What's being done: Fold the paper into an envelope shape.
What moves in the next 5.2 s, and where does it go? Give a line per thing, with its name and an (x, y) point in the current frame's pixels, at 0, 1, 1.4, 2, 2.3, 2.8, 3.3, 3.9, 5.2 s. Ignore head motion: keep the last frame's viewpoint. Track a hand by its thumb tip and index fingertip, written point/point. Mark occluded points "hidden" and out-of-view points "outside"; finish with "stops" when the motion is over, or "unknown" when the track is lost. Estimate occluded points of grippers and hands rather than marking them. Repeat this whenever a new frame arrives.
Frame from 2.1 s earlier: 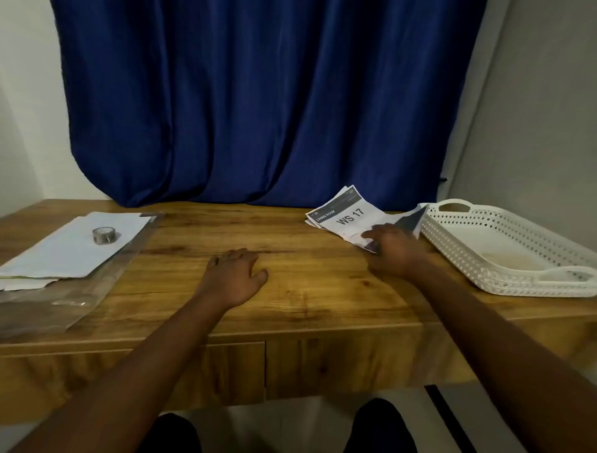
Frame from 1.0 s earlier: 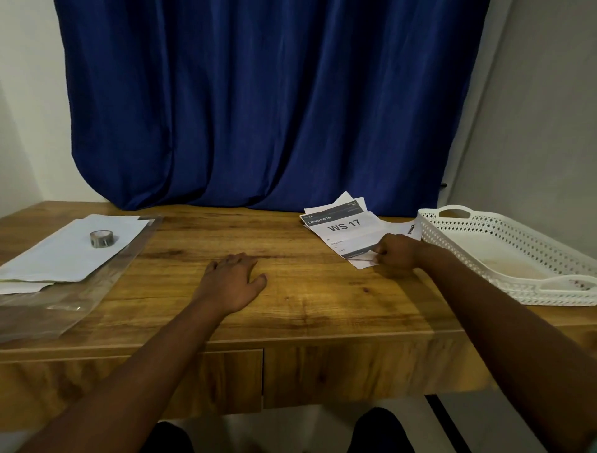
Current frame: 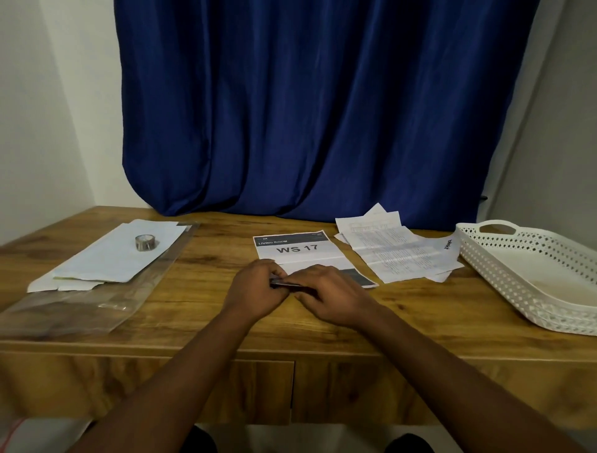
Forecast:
white sheet printed WS 17: (306, 259) (297, 268) (280, 271) (291, 262) (286, 264) (288, 270) (300, 269) (302, 272) (324, 256)
left hand: (288, 287)/(288, 284) (249, 259)/(248, 251) (219, 231)/(223, 244) (235, 266)/(219, 244) (236, 263)/(222, 246) (230, 231)/(248, 243) (258, 220)/(254, 230) (277, 246)/(254, 235) (308, 227)/(304, 235)
right hand: (296, 292)/(280, 277) (343, 274)/(333, 260) (310, 296)/(312, 281) (257, 270)/(265, 255) (313, 260)/(319, 248) (316, 257)/(318, 250) (318, 258)/(318, 250) (317, 258)/(315, 253) (330, 228)/(315, 231)

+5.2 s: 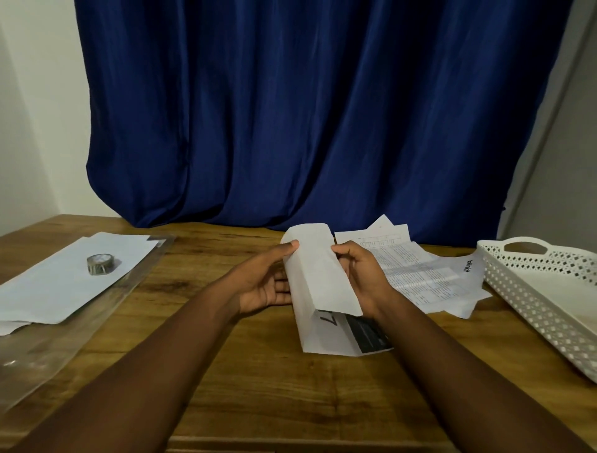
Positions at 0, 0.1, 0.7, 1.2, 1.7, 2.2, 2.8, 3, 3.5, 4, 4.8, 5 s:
white sheet printed WS 17: (322, 285) (320, 284) (306, 278) (310, 270) (309, 314) (300, 260) (306, 262) (306, 274) (303, 276) (301, 267) (315, 261) (313, 251)
left hand: (302, 249)/(298, 255) (300, 250)/(297, 255) (281, 250)/(275, 241) (291, 265)/(283, 253) (281, 270)/(277, 267) (263, 250)/(260, 248) (264, 262)/(266, 250) (258, 263)/(267, 256) (272, 264)/(265, 247) (303, 253)/(308, 236) (281, 266)/(274, 242) (278, 258)/(273, 241)
right hand: (330, 249)/(310, 254) (329, 250)/(311, 252) (323, 251)/(324, 256) (329, 255)/(329, 253) (317, 287)/(313, 284) (339, 257)/(339, 255) (344, 265)/(340, 255) (347, 258)/(338, 256) (361, 261)/(341, 252) (304, 261)/(303, 261) (365, 234)/(362, 239) (357, 234)/(353, 239)

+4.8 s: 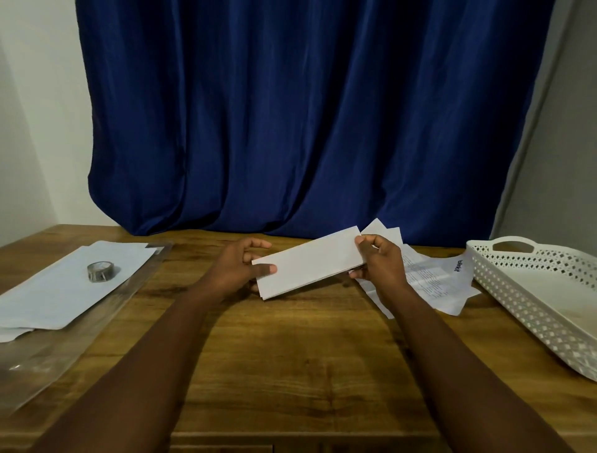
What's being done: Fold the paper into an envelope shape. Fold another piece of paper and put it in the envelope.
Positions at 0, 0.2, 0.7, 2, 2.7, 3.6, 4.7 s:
white sheet printed WS 17: (310, 262) (308, 253) (311, 273) (317, 287) (318, 287) (330, 285) (342, 311)
long white envelope: (72, 284) (72, 284) (72, 284) (72, 284) (82, 287) (123, 156) (268, 277)
left hand: (277, 268)/(270, 246) (274, 261)/(269, 244) (308, 280)/(302, 262) (120, 269)/(115, 256) (135, 264)/(107, 253) (101, 151)/(110, 152) (268, 233)/(266, 237)
right hand: (358, 236)/(355, 241) (349, 236)/(346, 241) (319, 261)/(315, 257) (310, 270)/(313, 259) (311, 272)/(313, 261) (319, 268)/(319, 251) (316, 251)/(304, 270)

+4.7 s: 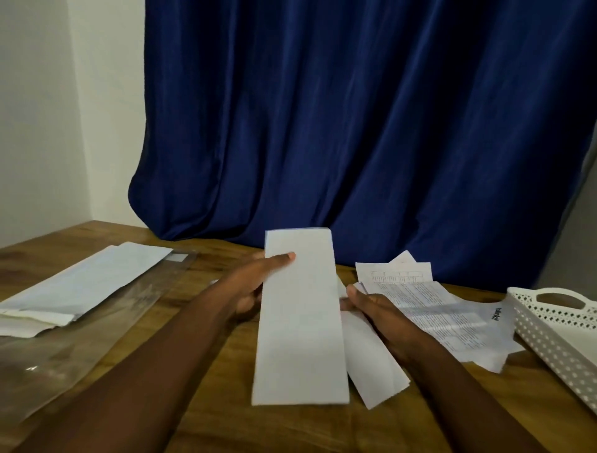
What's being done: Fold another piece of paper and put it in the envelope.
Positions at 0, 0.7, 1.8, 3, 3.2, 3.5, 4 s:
white sheet printed WS 17: (368, 355) (374, 346) (364, 343) (354, 317) (354, 320) (351, 343) (355, 353)
long white envelope: (300, 316) (293, 364) (313, 268) (295, 259) (301, 257) (302, 250) (316, 269)
left hand: (295, 258)/(291, 260) (322, 309)/(315, 302) (325, 284)/(316, 271) (285, 245)/(275, 250) (289, 246)/(273, 248) (301, 254)/(287, 246) (314, 276)/(301, 256)
right hand: (345, 284)/(329, 302) (348, 288)/(347, 297) (340, 293)/(341, 302) (342, 278)/(345, 272) (339, 281)/(342, 273) (324, 300)/(323, 289) (329, 296)/(330, 292)

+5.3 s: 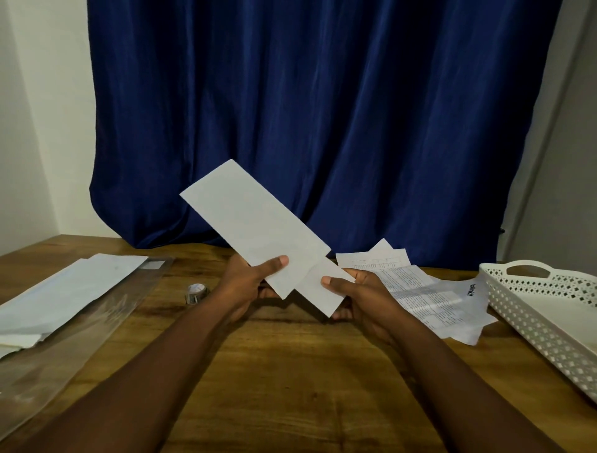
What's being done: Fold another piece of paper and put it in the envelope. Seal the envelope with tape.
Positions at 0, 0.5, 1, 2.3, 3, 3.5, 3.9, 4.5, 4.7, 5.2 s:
long white envelope: (257, 227) (263, 223) (250, 254) (268, 252) (276, 260) (306, 278) (306, 272) (305, 320) (311, 318) (288, 338)
small roll of tape: (196, 293) (196, 293) (196, 293) (196, 293) (196, 293) (196, 293) (196, 293) (236, 289) (250, 288) (287, 284)
left hand: (285, 260)/(277, 246) (293, 265)/(285, 248) (286, 240)/(307, 262) (291, 246)/(304, 256) (286, 269)/(285, 262) (303, 290)/(299, 275) (298, 281)/(293, 268) (229, 303)/(210, 284) (217, 300)/(213, 287) (299, 300)/(302, 251)
right hand: (322, 278)/(320, 276) (324, 270)/(319, 263) (303, 294)/(301, 269) (308, 291)/(310, 264) (303, 296)/(319, 258) (316, 284)/(317, 277) (319, 282)/(317, 279) (318, 317)/(316, 301) (332, 312)/(328, 292) (308, 304)/(299, 294)

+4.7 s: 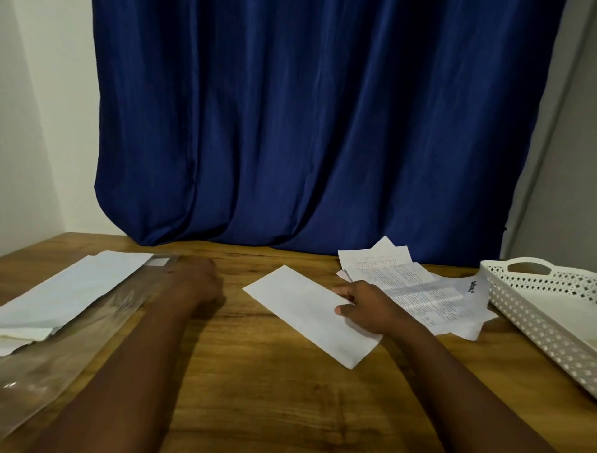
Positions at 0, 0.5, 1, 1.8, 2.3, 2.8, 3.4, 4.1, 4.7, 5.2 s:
long white envelope: (312, 313) (289, 332) stops
small roll of tape: (254, 283) (290, 279) (297, 287) (302, 285) (276, 283) (269, 284) (261, 285) stops
short piece of tape: hidden hidden hidden (320, 278) (336, 270) (342, 285) (323, 302) (327, 310) stops
left hand: (221, 295)/(217, 282) (301, 295)/(304, 247) (306, 304)/(311, 250) (308, 300)/(310, 241) (277, 292)/(286, 244) (281, 290)/(289, 248) (324, 332)/(322, 296) (328, 332)/(334, 299) (327, 335)/(335, 314) (329, 336)/(334, 317)
right hand: (334, 307)/(330, 287) (310, 299)/(301, 289) (309, 292)/(308, 285) (328, 275)/(324, 276) (336, 265)/(335, 268) (341, 281)/(340, 287) (328, 302)/(323, 302) (330, 314)/(324, 313) (325, 301)/(330, 300) (327, 294)/(332, 301)

